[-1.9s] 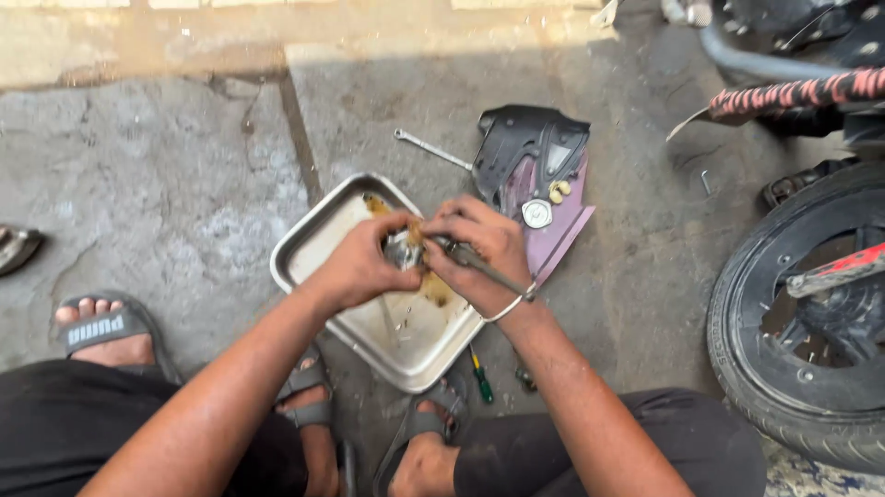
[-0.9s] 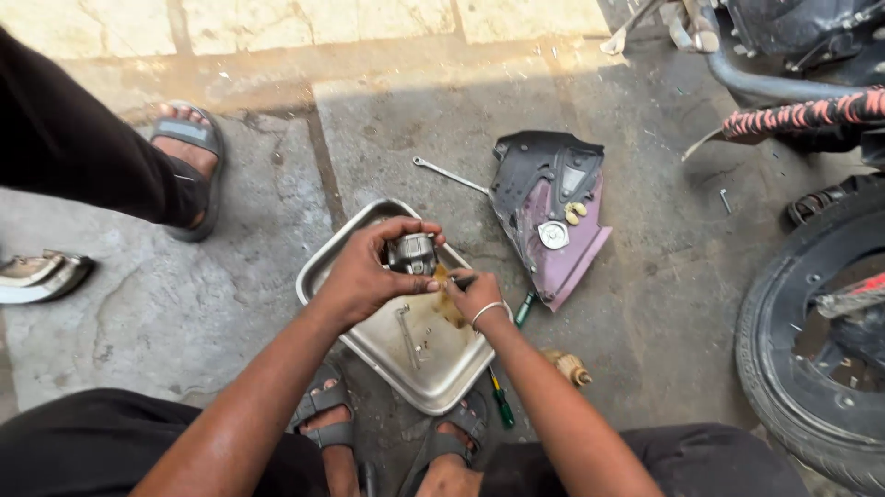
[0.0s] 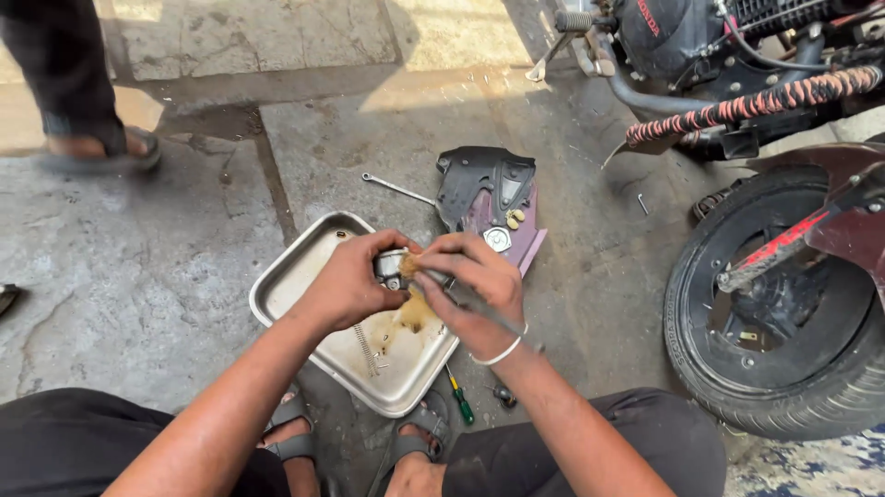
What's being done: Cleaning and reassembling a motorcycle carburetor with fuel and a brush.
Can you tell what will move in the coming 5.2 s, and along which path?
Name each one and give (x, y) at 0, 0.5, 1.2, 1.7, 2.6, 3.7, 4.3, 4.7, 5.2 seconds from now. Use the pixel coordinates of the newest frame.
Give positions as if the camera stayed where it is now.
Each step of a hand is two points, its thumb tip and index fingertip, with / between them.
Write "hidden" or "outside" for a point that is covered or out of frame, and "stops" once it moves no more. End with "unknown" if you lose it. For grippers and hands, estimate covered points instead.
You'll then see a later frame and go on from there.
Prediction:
silver carburetor float bowl: (393, 268) (389, 258) (379, 234) (374, 273) (384, 253) (391, 280) (384, 281) (391, 283) (382, 281)
dark-handled cleaning brush: (454, 289) (465, 284) (401, 321) (429, 308) (424, 286) hidden hidden hidden hidden
grimy yellowish squeeze bottle: (498, 349) (498, 349) (498, 349) (498, 349) (498, 349) (478, 296) (483, 308) (502, 323) (499, 320)
left hand: (406, 294)/(412, 251) (404, 286)/(412, 247) (370, 203)/(377, 208) (375, 237)/(364, 243) (369, 222)/(374, 232) (389, 230)/(395, 258) (372, 256)/(400, 266) (384, 250)/(405, 265) (396, 296)/(376, 249)
right hand: (428, 274)/(426, 254) (432, 268)/(432, 252) (391, 318)/(394, 302) (402, 310)/(393, 288) (412, 279)/(408, 258) (480, 294)/(474, 296) (444, 337)/(483, 274) (457, 353)/(505, 289) (457, 351)/(499, 292)

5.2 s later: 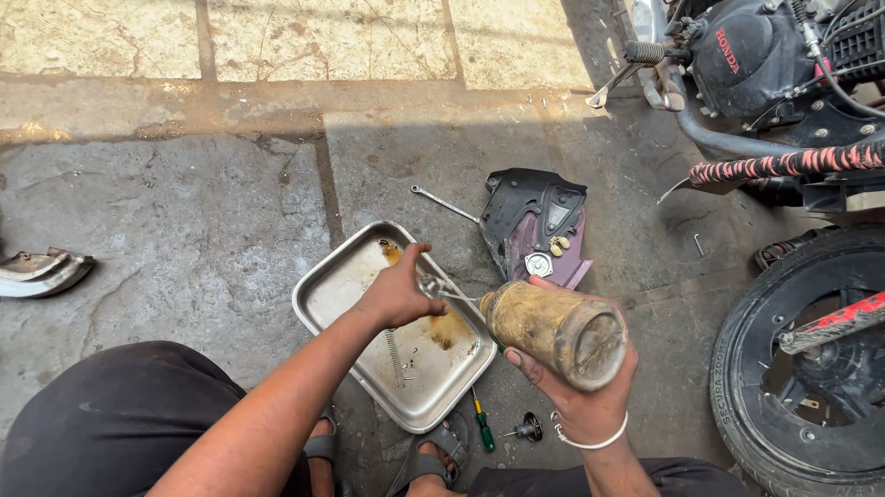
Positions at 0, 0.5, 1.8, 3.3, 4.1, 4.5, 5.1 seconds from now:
silver carburetor float bowl: (431, 286) (433, 284) (453, 295) (426, 292) (436, 289) (396, 273) (396, 292)
grimy yellowish squeeze bottle: (553, 329) (550, 333) (546, 285) (547, 322) (551, 330) (579, 286) (515, 385)
left hand: (445, 301)/(428, 254) (444, 302)/(430, 279) (449, 264)/(455, 293) (425, 269)/(424, 277) (443, 260)/(434, 277) (402, 273)/(415, 264) (394, 307)/(408, 266)
right hand: (510, 354)/(555, 301) (509, 359)/(559, 301) (528, 307)/(551, 276) (506, 356)/(560, 292) (511, 365)/(571, 297) (606, 278)/(574, 273) (517, 366)/(540, 364)

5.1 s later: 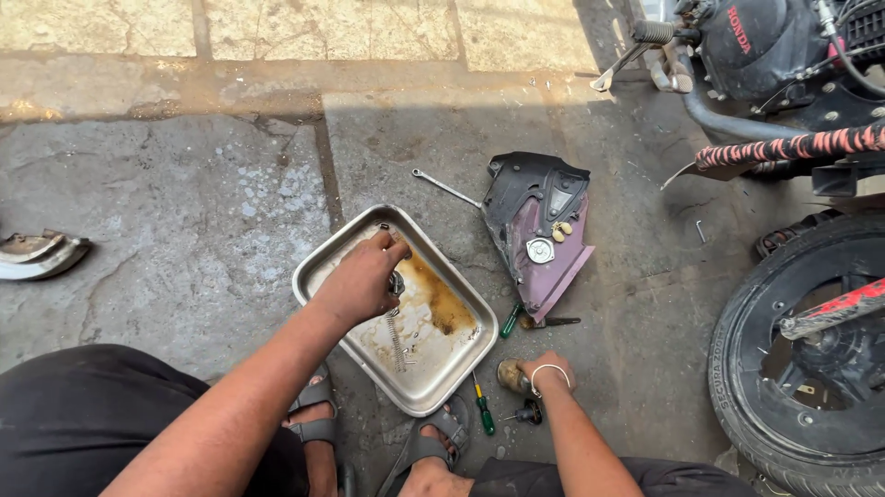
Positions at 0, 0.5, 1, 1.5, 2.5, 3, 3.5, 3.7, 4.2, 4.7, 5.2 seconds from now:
silver carburetor float bowl: (394, 283) (444, 299) (537, 259) stops
grimy yellowish squeeze bottle: (516, 376) (517, 374) (518, 371) (521, 368) (524, 366) (592, 351) (583, 364) (592, 359) (603, 373) (608, 277) (514, 365)
left hand: (392, 298)/(406, 256) (431, 325)/(460, 240) (413, 293)/(416, 245) (403, 278)/(391, 256) (440, 251)/(454, 251) (468, 257)/(470, 273) (463, 262)/(459, 269) (461, 258)/(458, 281) (462, 240)/(455, 260) (487, 228)/(462, 264) (366, 272)/(366, 252)
right hand: (518, 356)/(541, 354) (439, 299)/(446, 279) (484, 283)/(501, 279) (411, 304)/(414, 314) (511, 349)/(532, 342) (538, 349)/(581, 266) (515, 372)/(582, 287) (520, 372)/(590, 289) (526, 380)/(610, 299) (617, 279)/(604, 252) (511, 340)/(515, 370)

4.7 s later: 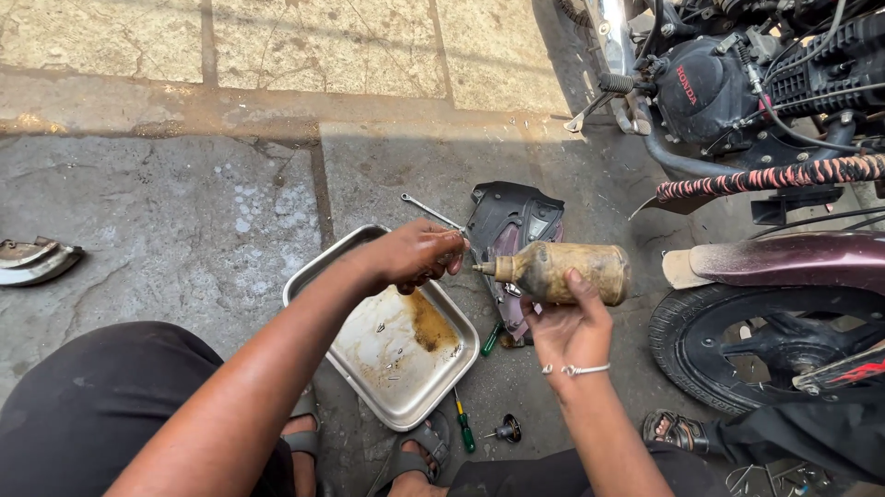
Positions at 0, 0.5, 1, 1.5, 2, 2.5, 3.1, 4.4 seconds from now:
grimy yellowish squeeze bottle: (564, 273) (491, 381) (500, 383) stops
long metal coil spring: hidden hidden hidden (496, 276) (489, 256) stops
left hand: (464, 236)/(442, 270) (353, 284)/(353, 266) (373, 321)/(379, 303) (388, 335)/(365, 322) (366, 347)/(363, 341) (384, 365)/(380, 352) (382, 325)/(369, 306) (380, 346)/(369, 327)
right hand: (573, 278)/(564, 260) (488, 358)/(492, 388) (430, 350)/(439, 312) (486, 297)/(499, 300) (411, 302)/(407, 282) (378, 314)/(377, 301) (398, 367)/(398, 357) (390, 379)/(393, 366)

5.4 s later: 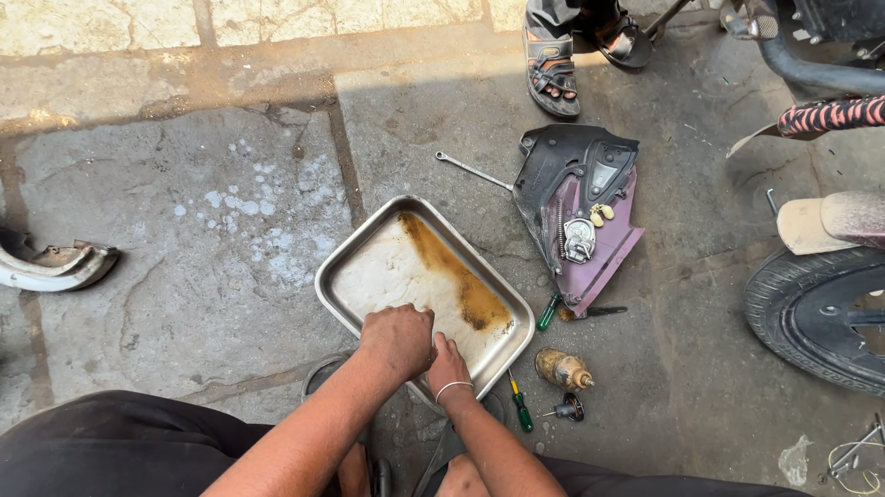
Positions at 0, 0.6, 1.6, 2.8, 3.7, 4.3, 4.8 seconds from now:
grimy yellowish squeeze bottle: (563, 369) (563, 369) (563, 369) (563, 369) (576, 363) (642, 318) (643, 393)
bunch of small screws and jets: hidden hidden (410, 294) (424, 287) (466, 306) (490, 317) (489, 329)
left hand: (428, 346)/(416, 330) (428, 349)/(413, 321) (415, 262)/(430, 280) (428, 235)/(459, 264) (475, 305)/(495, 300) (497, 281)/(516, 293) (491, 287)/(511, 307)
right hand: (432, 360)/(435, 338) (431, 366)/(430, 359) (472, 256)/(473, 258) (479, 319)/(481, 316) (541, 359)/(550, 349) (641, 330)/(627, 291) (575, 405)/(644, 334)

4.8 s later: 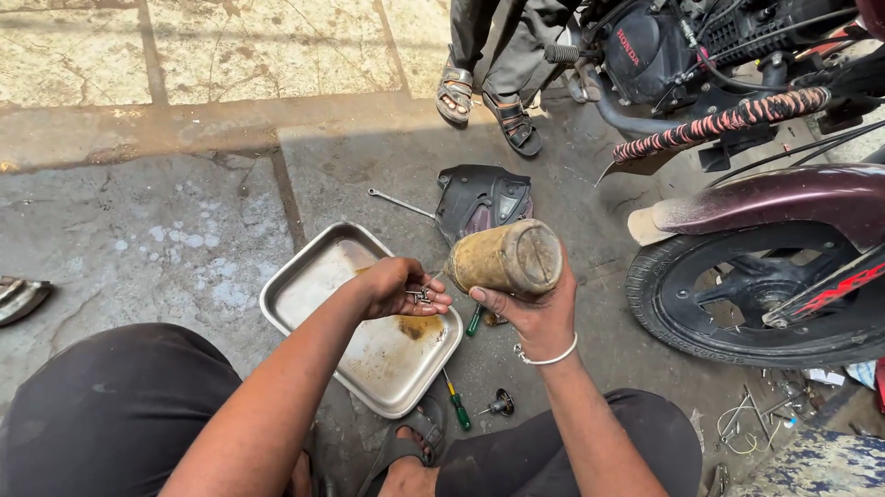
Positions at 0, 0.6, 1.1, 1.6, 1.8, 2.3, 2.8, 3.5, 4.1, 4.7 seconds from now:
grimy yellowish squeeze bottle: (505, 258) (511, 273) (501, 279) (517, 272) (522, 270) (542, 238) (540, 238) (522, 231) (528, 239) (496, 385)
bunch of small screws and jets: (420, 294) (417, 290) (415, 293) (412, 288) (414, 287) hidden hidden (394, 277) (401, 287) hidden
left hand: (420, 271)/(438, 286) (429, 271)/(440, 285) (430, 275)/(439, 284) (425, 266)/(439, 277) (427, 272)/(441, 276) (427, 284)/(441, 290) (372, 295)/(376, 302) (401, 242)/(423, 271) (418, 298)/(430, 306) (367, 351)/(367, 352)
right hand: (475, 293)/(511, 242) (478, 310)/(518, 255) (467, 315)/(513, 260) (485, 306)/(533, 255) (488, 305)/(536, 252) (533, 253)/(552, 224) (557, 240)/(542, 230) (518, 250)/(532, 223) (559, 230)/(516, 235) (488, 362)/(500, 379)

